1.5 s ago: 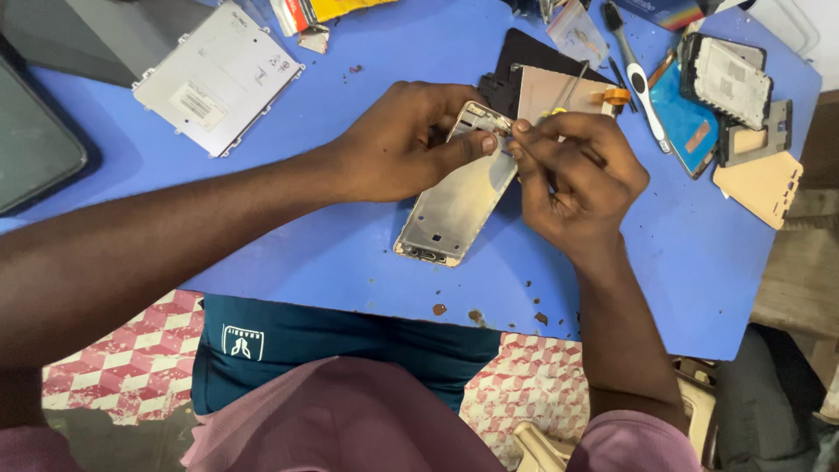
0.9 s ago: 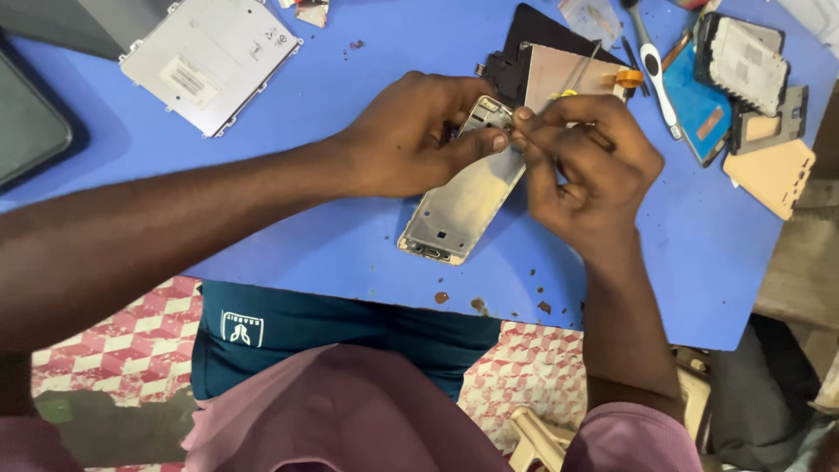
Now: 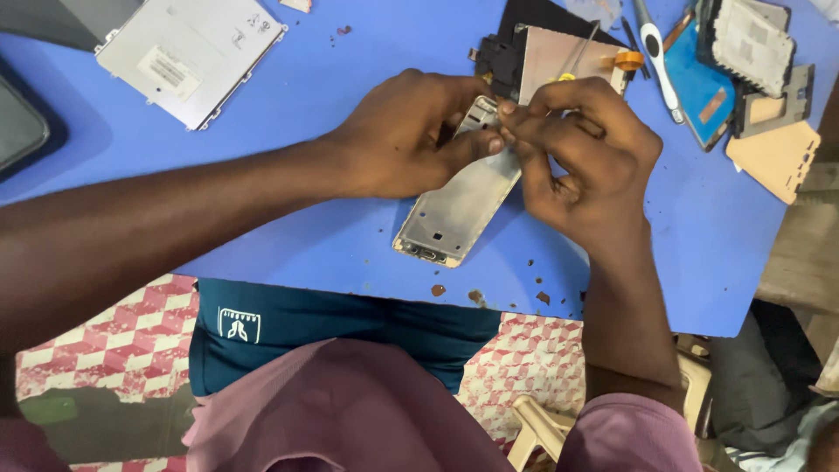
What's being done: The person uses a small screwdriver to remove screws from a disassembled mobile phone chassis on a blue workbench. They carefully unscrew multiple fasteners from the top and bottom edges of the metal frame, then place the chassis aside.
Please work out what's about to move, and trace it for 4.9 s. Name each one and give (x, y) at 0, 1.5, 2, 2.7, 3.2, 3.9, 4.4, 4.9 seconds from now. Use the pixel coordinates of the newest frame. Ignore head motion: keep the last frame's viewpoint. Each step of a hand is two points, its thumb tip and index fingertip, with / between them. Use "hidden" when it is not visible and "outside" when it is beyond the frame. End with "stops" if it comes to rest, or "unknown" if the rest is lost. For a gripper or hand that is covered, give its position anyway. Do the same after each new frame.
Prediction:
silver and gold phone chassis: (460, 184) (464, 184) (468, 179) (466, 161) (464, 159) (464, 175) (465, 168) (463, 180)
small metal screwdriver with ribbed grip: hidden hidden hidden (557, 143) (561, 151) (567, 162) hidden hidden
left hand: (496, 147)/(491, 117) (498, 144)/(499, 117) (495, 136)/(488, 111) (492, 118)/(489, 100) (494, 117)/(490, 103) (492, 137)/(487, 112) (497, 129)/(492, 112) (497, 140)/(476, 120)
right hand: (528, 132)/(520, 117) (533, 136)/(524, 119) (525, 125)/(519, 113) (514, 115)/(520, 99) (525, 113)/(534, 99) (518, 122)/(523, 120) (522, 117)/(529, 109) (526, 129)/(524, 118)

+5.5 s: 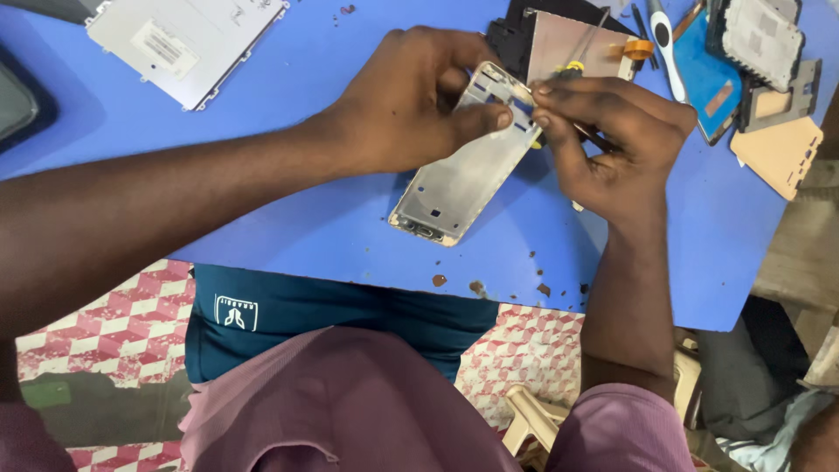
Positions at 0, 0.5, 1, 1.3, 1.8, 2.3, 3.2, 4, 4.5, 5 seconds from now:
silver and gold phone chassis: (465, 156) (452, 161) (456, 159) (454, 153) (450, 157) (453, 148) (457, 161) (452, 162) stops
left hand: (505, 117)/(497, 94) (499, 118)/(492, 92) (502, 118)/(498, 91) (495, 109)/(489, 85) (495, 114)/(483, 90) (492, 101)/(486, 80) (500, 121)/(490, 98) (493, 119)/(490, 92) stops
right hand: (540, 109)/(550, 94) (539, 118)/(538, 115) (535, 112)/(536, 104) (538, 109)/(537, 101) (528, 106)/(528, 109) (534, 105)/(534, 105) (538, 111)/(541, 108) (546, 124)/(538, 118) (539, 118)/(537, 109) (541, 118)/(537, 111)

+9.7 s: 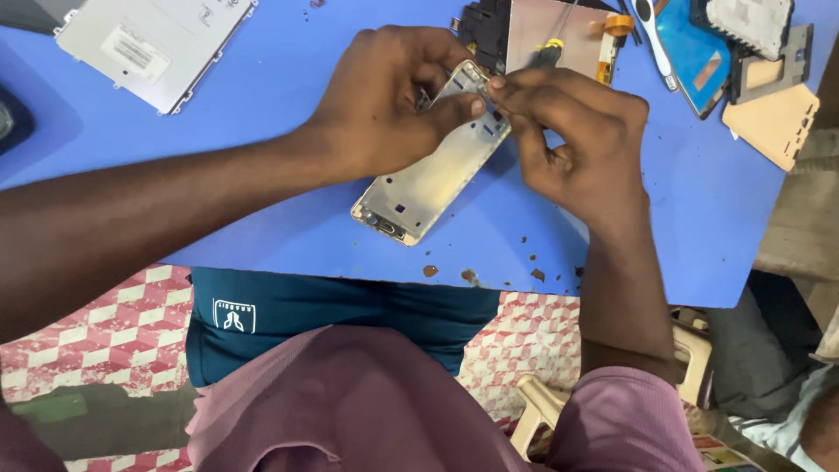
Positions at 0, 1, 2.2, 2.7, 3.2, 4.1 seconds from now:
left hand: (478, 108)/(471, 86) (486, 103)/(485, 75) (475, 119)/(470, 92) (477, 125)/(467, 99) (478, 119)/(469, 96) (475, 117)/(469, 93)

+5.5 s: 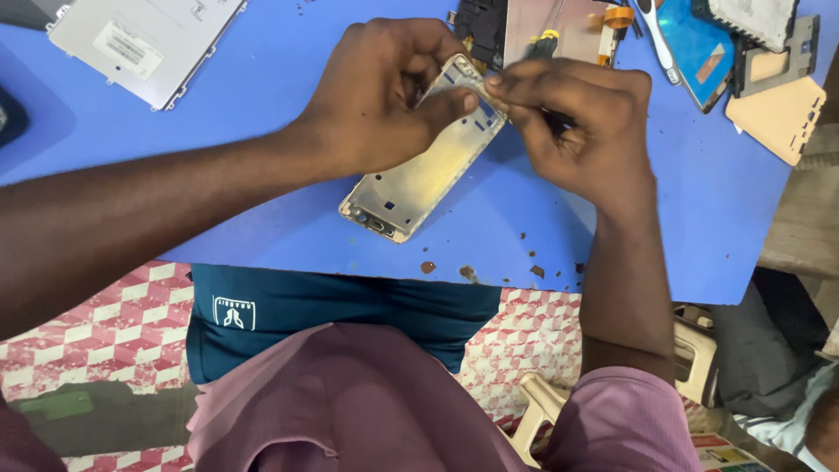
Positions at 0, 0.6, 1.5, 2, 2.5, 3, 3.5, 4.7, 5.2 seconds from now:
silver and gold phone chassis: (425, 151) (422, 156) (421, 153) (420, 162) (421, 162) (420, 165) (423, 160) (437, 149) (441, 156)
small metal screwdriver with ribbed grip: (558, 121) (557, 122) (556, 122) (550, 123) (552, 122) (550, 125) (554, 118) (532, 91) (529, 92)
left hand: (472, 102)/(467, 79) (465, 108)/(461, 85) (464, 105)/(459, 83) (467, 113)/(461, 88) (466, 114)/(463, 93) (465, 120)/(458, 100) (469, 116)/(461, 91) (455, 15)/(459, 49) (465, 73)/(461, 60)
right hand: (513, 93)/(510, 94) (505, 99)/(499, 95) (507, 97)/(501, 94) (508, 104)/(498, 98) (506, 104)/(500, 100) (499, 106)/(493, 102) (502, 101)/(507, 89) stops

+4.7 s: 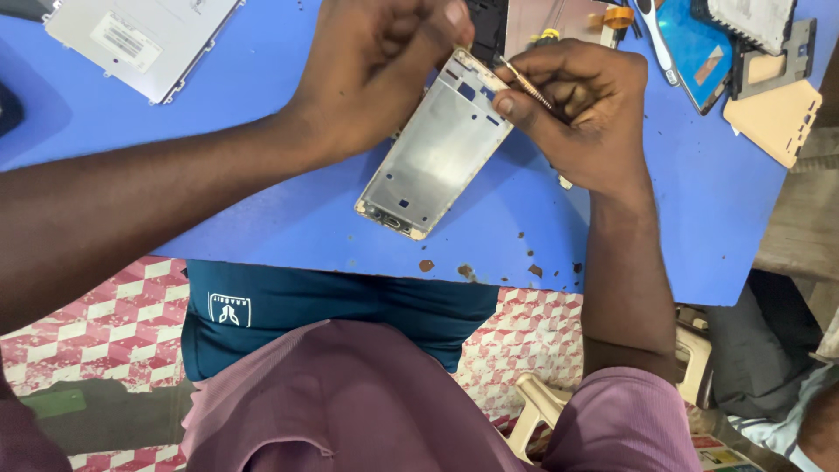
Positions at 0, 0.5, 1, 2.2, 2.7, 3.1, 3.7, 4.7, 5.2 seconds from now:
silver and gold phone chassis: (437, 146) (441, 153) (431, 155) (450, 150) (467, 91) (548, 69) (549, 75) (460, 78) (443, 106)
small metal screwdriver with ribbed grip: (532, 89) (529, 90) (522, 94) (551, 73) (553, 70) (588, 73) (645, 79) (575, 50) (569, 35)
left hand: (456, 11)/(460, 45) (466, 69)/(462, 57) (463, 23)/(465, 18) (466, 87)/(464, 69) outside unknown
right hand: (502, 95)/(508, 78) (502, 99)/(510, 84) (495, 103)/(499, 88) (536, 77)/(530, 58) (515, 83)/(526, 41) (594, 80)/(620, 63) (602, 77)/(627, 59) (534, 46)/(554, 14) (558, 38)/(553, 3)

